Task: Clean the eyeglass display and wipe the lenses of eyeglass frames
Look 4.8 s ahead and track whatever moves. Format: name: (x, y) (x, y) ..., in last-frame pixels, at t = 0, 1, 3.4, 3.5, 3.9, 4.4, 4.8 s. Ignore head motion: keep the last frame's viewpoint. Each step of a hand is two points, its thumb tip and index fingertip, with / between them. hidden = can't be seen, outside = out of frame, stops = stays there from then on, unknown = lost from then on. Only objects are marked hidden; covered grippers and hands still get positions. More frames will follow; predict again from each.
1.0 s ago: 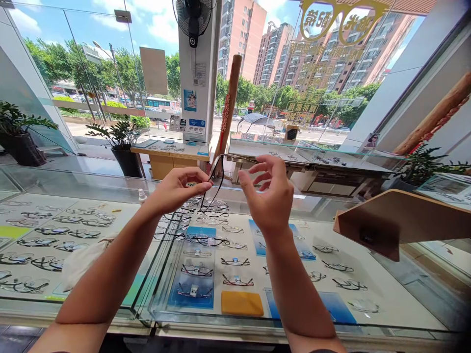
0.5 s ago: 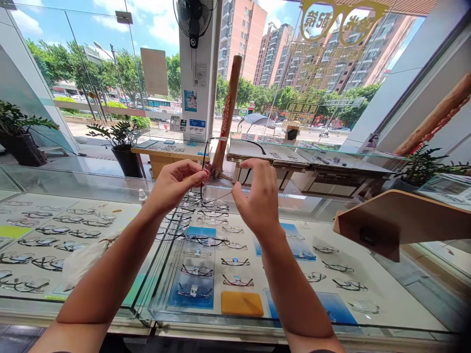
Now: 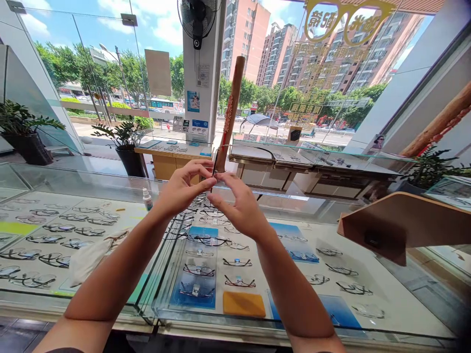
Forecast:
black-framed eyeglasses: (227, 176) (236, 184) (229, 210) (229, 211) (227, 212) (219, 216) (209, 241)
beige cleaning cloth: (92, 257) (92, 257) (92, 257) (92, 257) (92, 257) (101, 243) (176, 259)
small spray bottle: (147, 200) (147, 195) (139, 195) (141, 195) (137, 202) stops
left hand: (220, 180)/(211, 183) (156, 198)/(151, 193) (149, 199)/(144, 195) (149, 200)/(144, 195) (128, 208)/(124, 204) (112, 225)/(108, 228) (183, 224)/(188, 212)
right hand: (210, 193)/(211, 181) (234, 184)/(224, 186) (231, 205)/(223, 209) (231, 205)/(222, 209) (230, 205)/(222, 211) (221, 214)/(212, 220) (212, 241)/(201, 253)

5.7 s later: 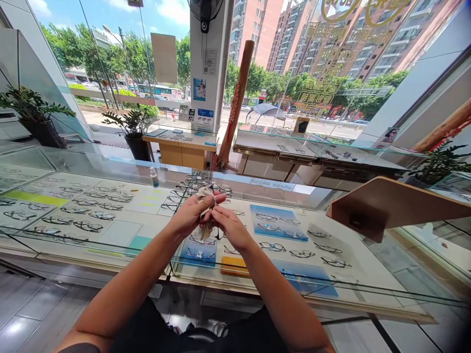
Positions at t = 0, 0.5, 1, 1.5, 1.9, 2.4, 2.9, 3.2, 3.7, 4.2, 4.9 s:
black-framed eyeglasses: (212, 208) (213, 208) (213, 208) (213, 208) (213, 209) (224, 201) (225, 198) (223, 198) (221, 198) (220, 203) (218, 204)
beige cleaning cloth: (205, 212) (205, 206) (206, 205) (207, 207) (206, 206) (209, 218) (215, 219) (217, 221) (215, 223) (214, 226) (214, 232)
left hand: (216, 196)/(221, 195) (218, 203)/(211, 205) (214, 204)/(211, 202) (213, 196)/(211, 204) (219, 206)/(212, 202) (211, 199)/(213, 203) (213, 203)/(218, 212) (217, 208)/(221, 214) (211, 205)/(220, 210) (225, 212)/(223, 213) (228, 217)/(222, 220)
right hand: (210, 210)/(205, 222) (212, 210)/(209, 223) (213, 212)/(210, 225) (213, 215)/(213, 229) (214, 214)/(213, 227) (231, 196)/(227, 208) (229, 193)/(226, 204) (227, 193)/(222, 203) (223, 195)/(218, 206) (222, 200)/(216, 208) (221, 204)/(208, 203)

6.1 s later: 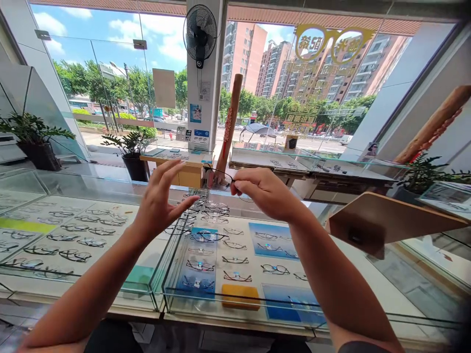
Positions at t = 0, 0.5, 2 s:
black-framed eyeglasses: (223, 178) (226, 176) (221, 168)
left hand: (196, 197)/(185, 169) (224, 190)/(214, 165) (213, 170)/(202, 155)
right hand: (236, 182)/(236, 198) (233, 175)/(235, 193) (235, 174)/(242, 159)

